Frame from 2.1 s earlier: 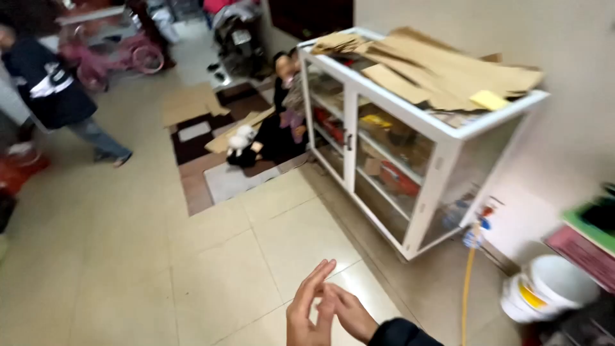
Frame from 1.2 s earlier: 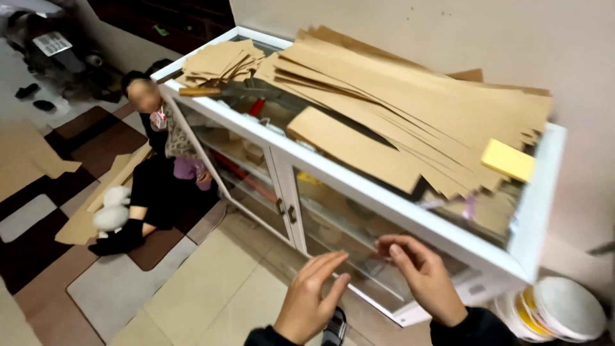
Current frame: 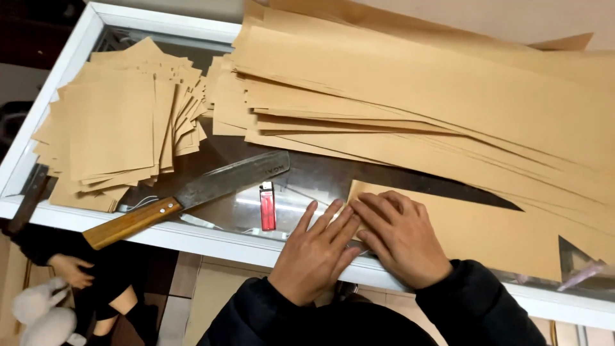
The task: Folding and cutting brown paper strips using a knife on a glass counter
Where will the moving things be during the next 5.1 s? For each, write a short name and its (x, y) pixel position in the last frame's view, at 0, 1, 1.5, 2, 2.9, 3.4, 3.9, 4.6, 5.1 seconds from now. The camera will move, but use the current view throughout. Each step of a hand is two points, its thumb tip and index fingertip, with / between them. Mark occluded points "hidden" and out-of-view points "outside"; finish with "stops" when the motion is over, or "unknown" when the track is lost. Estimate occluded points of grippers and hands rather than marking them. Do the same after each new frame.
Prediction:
red lighter: (267, 207) (321, 199) (346, 196) (347, 167) (344, 210) (345, 203) (290, 215) (288, 206) (288, 206)
brown paper strip: (455, 229) (453, 225) (451, 226) (449, 224) (450, 223) (451, 225) (453, 222) (426, 228) (381, 246)
left hand: (361, 249)/(358, 216) (334, 214)/(331, 196) (347, 208)/(351, 193) (350, 180)/(352, 162) (346, 220)/(347, 203) (345, 216)/(348, 198) (292, 218)/(282, 188) (316, 264)/(310, 236) (360, 309)/(353, 278)
right hand: (359, 234)/(352, 201) (358, 239)/(355, 216) (356, 236)/(352, 213) (361, 232)/(352, 211) (362, 230)/(358, 205) (361, 231)/(357, 206) (397, 223)/(410, 177) (386, 230)/(410, 188) (378, 272)/(411, 233)

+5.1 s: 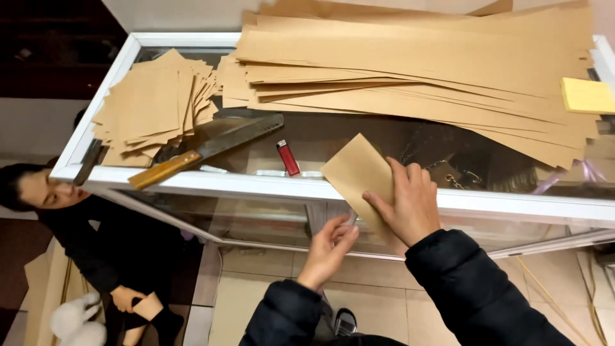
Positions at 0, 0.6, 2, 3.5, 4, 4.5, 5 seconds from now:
wooden-handled knife: (209, 149) (209, 149) (213, 208) (257, 198) (260, 197) (231, 205) (259, 199)
brown paper strip: (373, 190) (317, 239) (349, 201) (316, 211) (325, 205) (342, 202) (320, 207)
left hand: (355, 232)/(350, 216) (281, 221)/(286, 220) (196, 234)/(182, 215) (244, 219)/(235, 198) (246, 217)/(232, 196) (223, 227)/(209, 204) (247, 220)/(233, 194)
right hand: (365, 194)/(389, 159) (324, 243)/(320, 240) (354, 197)/(348, 205) (315, 213)/(326, 222) (332, 210)/(333, 218) (347, 206)/(346, 213) (330, 214)/(330, 219)

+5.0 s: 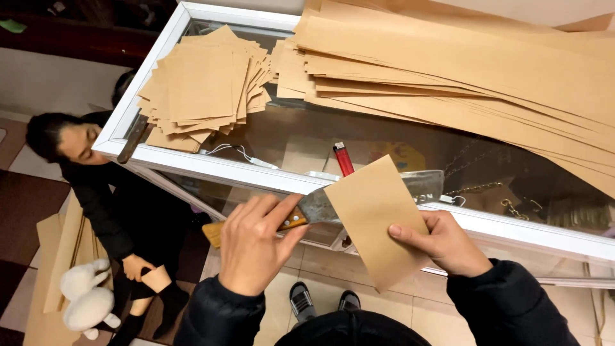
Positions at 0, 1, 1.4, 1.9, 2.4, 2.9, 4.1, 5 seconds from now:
wooden-handled knife: (320, 206) (311, 209) (291, 211) (310, 208) (308, 213) (285, 206) (278, 122) (278, 122)
brown paper strip: (379, 221) (380, 228) (389, 232) (374, 234) (372, 240) (374, 248) (333, 187) (429, 144)
left hand: (307, 227)/(296, 198) (298, 232)/(288, 201) (281, 234)/(270, 206) (297, 230)/(290, 196) (298, 235)/(290, 203) (273, 228)/(262, 198) (314, 223)/(318, 209) (385, 141)/(380, 158)
right hand: (391, 230)/(386, 234) (392, 236)/(389, 244) (399, 237)/(398, 249) (389, 244)/(390, 255) (385, 250)/(385, 257) (389, 257)/(396, 268) (351, 194)/(348, 190) (510, 151)/(519, 135)

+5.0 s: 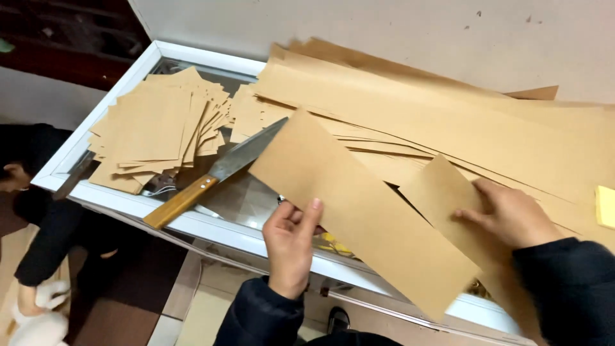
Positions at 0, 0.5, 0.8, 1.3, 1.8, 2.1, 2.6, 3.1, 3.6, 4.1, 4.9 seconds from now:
brown paper strip: (360, 210) (310, 180) (317, 188) (360, 220) (358, 218) (360, 220) (358, 222) stops
left hand: (316, 202)/(311, 220) (270, 186)/(274, 202) (263, 185)/(264, 181) (362, 243)/(373, 221) (376, 246)/(371, 219) (345, 233)/(350, 207) (327, 231)/(327, 204) (325, 231)/(325, 202) (324, 231)/(325, 208) stops
right hand: (454, 215)/(466, 198) (396, 244)/(388, 214) (422, 227)/(419, 235) (401, 223)/(397, 235) (400, 214)/(397, 234) (394, 227)/(413, 244) (395, 228)/(411, 245) (396, 228)/(413, 244) (398, 232)/(401, 246) stops

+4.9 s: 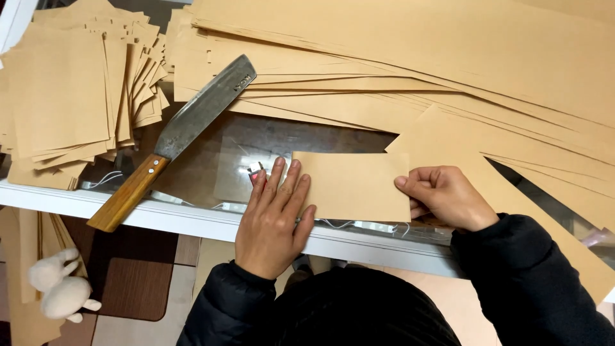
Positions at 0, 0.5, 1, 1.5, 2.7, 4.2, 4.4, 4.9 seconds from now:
red lighter: (256, 174) (256, 174) (256, 174) (256, 174) (249, 178) (278, 130) (283, 140) (283, 155)
brown paper strip: (351, 186) (351, 187) (351, 186) (352, 187) (346, 184) (345, 173) stops
left hand: (315, 206)/(310, 177) (315, 206)/(309, 176) (315, 206)/(310, 177) (314, 206)/(311, 171) (273, 188)/(242, 137) (286, 138)/(285, 117) (289, 151)/(288, 129) (286, 167)/(287, 145)
right hand: (399, 183)/(404, 198) (398, 182)/(403, 197) (400, 182)/(406, 196) (399, 181)/(406, 195) (300, 211)/(304, 186) (302, 207)/(306, 174) stops

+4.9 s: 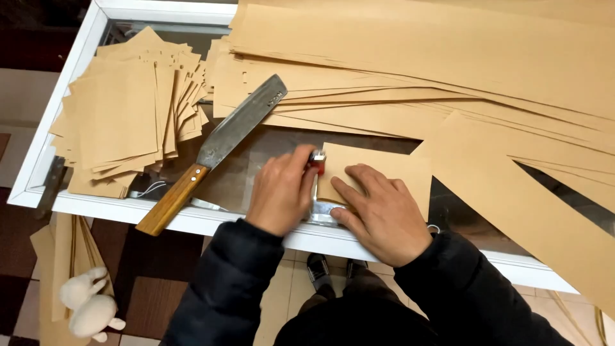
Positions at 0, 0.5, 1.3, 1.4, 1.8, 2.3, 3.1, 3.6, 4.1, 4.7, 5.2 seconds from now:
wooden-handled knife: (212, 152) (212, 152) (212, 152) (212, 152) (212, 152) (212, 152) (212, 152) (212, 152) (212, 152) (210, 160) (177, 160)
red lighter: (317, 161) (303, 188) (313, 197) (308, 208) (276, 194) (264, 190) stops
brown paper strip: (375, 179) (373, 179) (376, 178) (375, 179) (369, 180) (340, 186) (233, 235) (76, 306) (57, 314) (272, 246) (303, 274)
left hand: (316, 175)/(317, 154) (304, 199)/(307, 183) (312, 207)/(316, 196) (307, 218)/(307, 202) (277, 202)/(256, 168) (287, 222)/(256, 167) (154, 248)/(157, 246) outside outside (165, 220)/(149, 182) (133, 197)/(109, 150)
right hand: (332, 212)/(333, 183) (333, 211)/(331, 181) (342, 220)/(341, 187) (350, 216)/(345, 184) (378, 204)/(391, 149) (366, 203)/(370, 194) (269, 245)/(276, 206) (135, 311)/(134, 257) (94, 320)/(105, 313) (268, 271)/(273, 265) (298, 290)/(296, 276)

